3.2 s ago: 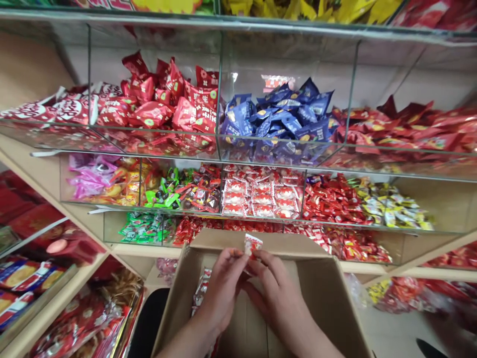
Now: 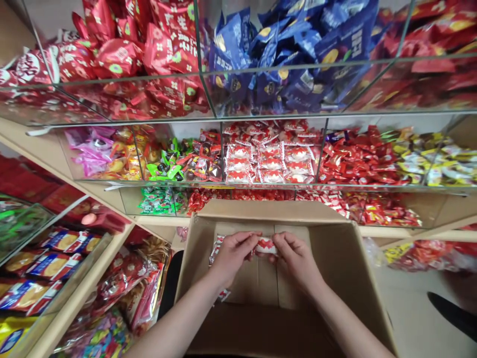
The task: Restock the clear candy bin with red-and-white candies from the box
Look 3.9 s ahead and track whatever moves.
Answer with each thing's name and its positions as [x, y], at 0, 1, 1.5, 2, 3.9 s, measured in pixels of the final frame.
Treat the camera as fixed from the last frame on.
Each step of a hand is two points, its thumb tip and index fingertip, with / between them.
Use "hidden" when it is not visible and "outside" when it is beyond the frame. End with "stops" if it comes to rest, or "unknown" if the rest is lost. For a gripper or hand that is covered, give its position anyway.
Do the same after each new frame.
red-and-white wrapped candy: [266, 247] [264, 233] [297, 184] hidden hidden
left hand: [259, 236]/[263, 235] [261, 240]/[256, 230] [264, 250]/[264, 250] [264, 287]/[263, 285] [292, 127]/[291, 126]
right hand: [274, 237]/[272, 248] [274, 249]/[275, 238] [308, 201]/[306, 186] [314, 137]/[314, 132] [313, 131]/[309, 128]

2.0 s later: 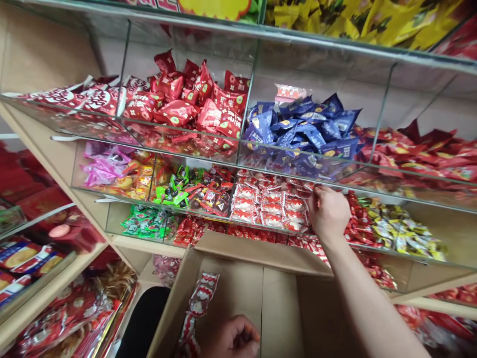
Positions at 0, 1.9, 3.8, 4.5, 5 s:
red-and-white wrapped candy: hidden hidden [232, 308] [253, 306] [249, 322]
left hand: [258, 350]/[256, 346] [296, 182]/[294, 180] [234, 317]/[237, 310] [254, 294]/[253, 292] [255, 303]/[253, 307]
right hand: [314, 195]/[314, 191] [313, 189]/[309, 185] [232, 343]/[229, 314] [257, 320]/[260, 322] [254, 324]/[256, 331]

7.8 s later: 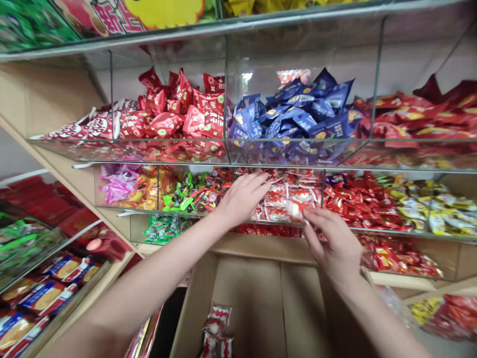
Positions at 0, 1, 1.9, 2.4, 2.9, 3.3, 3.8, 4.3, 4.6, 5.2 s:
red-and-white wrapped candy: hidden hidden hidden hidden hidden [275, 301] [272, 298] [269, 291] [267, 296] [266, 304]
left hand: [258, 196]/[271, 187] [259, 181]/[261, 175] [270, 179]/[266, 170] [276, 253]/[295, 250] [250, 286]/[256, 281] [269, 297]/[269, 290] [268, 299]/[265, 287] [260, 286]/[266, 283] [268, 300]/[262, 278] [262, 294]/[258, 283]
right hand: [307, 226]/[302, 215] [270, 175]/[269, 176] [241, 340]/[232, 326] [215, 338]/[204, 322] [237, 313]/[241, 318] [270, 306]/[269, 324] [279, 297]/[279, 305] [282, 297]/[281, 293] [283, 296]/[278, 283] [274, 299]/[277, 305]

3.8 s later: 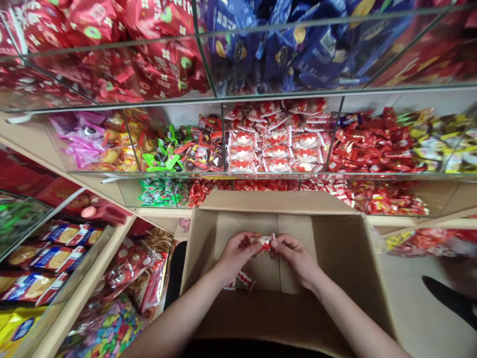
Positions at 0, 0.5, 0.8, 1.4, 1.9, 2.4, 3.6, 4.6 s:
red-and-white wrapped candy: [265, 244] [263, 239] [261, 242] [260, 249] [256, 246] [255, 251] [258, 244] [231, 138]
left hand: [262, 245]/[259, 236] [254, 235]/[260, 233] [262, 246]/[256, 229] [257, 241]/[253, 233] [250, 235]/[250, 233] [255, 243]/[251, 237] [260, 244]/[259, 241] [243, 143]/[230, 136]
right hand: [272, 242]/[273, 249] [275, 242]/[274, 239] [277, 241]/[272, 231] [268, 245]/[270, 249] [266, 243]/[269, 249] [260, 254]/[258, 251] [268, 246]/[269, 252] [270, 256]/[273, 262]

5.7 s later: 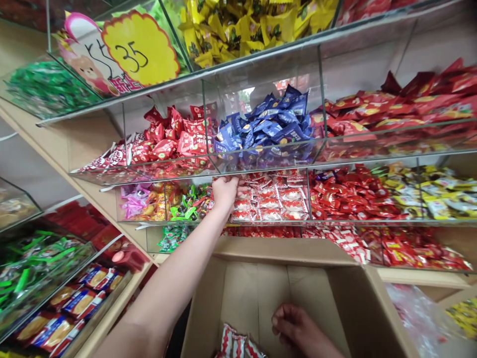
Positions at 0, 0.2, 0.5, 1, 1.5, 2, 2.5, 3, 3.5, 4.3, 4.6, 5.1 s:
red-and-white wrapped candy: hidden hidden hidden hidden hidden hidden hidden [261, 309] [266, 291] [264, 291] [255, 307] [261, 302]
left hand: [239, 176]/[239, 177] [240, 175]/[241, 176] [242, 175]/[241, 176] [242, 178]/[241, 175] [245, 182]/[243, 177] [271, 295]/[276, 293] [266, 310]/[266, 308] [261, 289]/[261, 295] [258, 289]/[259, 286] [258, 287]/[257, 290] [263, 297]/[258, 286] [269, 303]/[266, 301]
right hand: [271, 318]/[279, 327] [271, 318]/[279, 326] [271, 319]/[278, 325] [271, 319]/[279, 326] [270, 322]/[278, 328] outside/[247, 340] [242, 343]/[239, 334] [256, 304]/[262, 302] [264, 301]/[266, 291] [260, 296]/[269, 296] [258, 309]/[259, 300] [264, 293]/[270, 301]

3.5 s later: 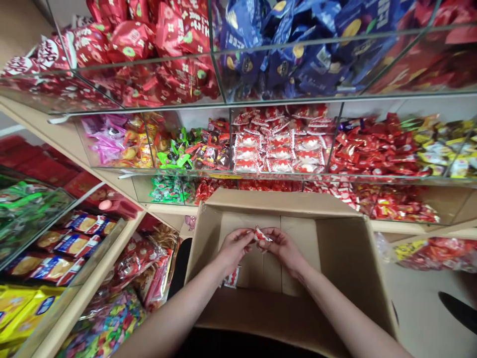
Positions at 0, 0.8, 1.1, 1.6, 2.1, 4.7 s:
red-and-white wrapped candy: [262, 237] [259, 236] [250, 248] [256, 245] [261, 242] hidden
left hand: [255, 235]/[255, 232] [255, 233]/[252, 235] [258, 241]/[252, 232] [264, 246]/[259, 243] [262, 239]/[263, 237] [252, 247]/[261, 244]
right hand: [261, 244]/[261, 236] [255, 240]/[262, 240] [253, 250]/[253, 243] [260, 238]/[264, 244] [270, 241]/[267, 237] [292, 122]/[292, 117]

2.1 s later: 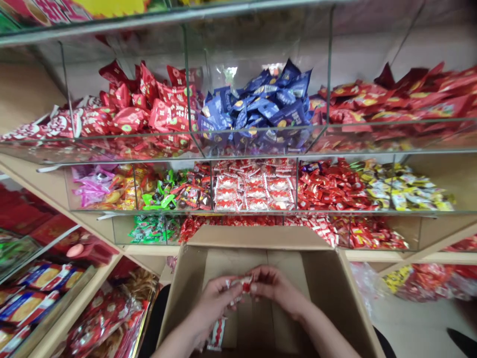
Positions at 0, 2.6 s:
left hand: [246, 282]/[248, 279] [235, 293]/[245, 288]
right hand: [252, 284]/[251, 279] [265, 168]/[265, 163]

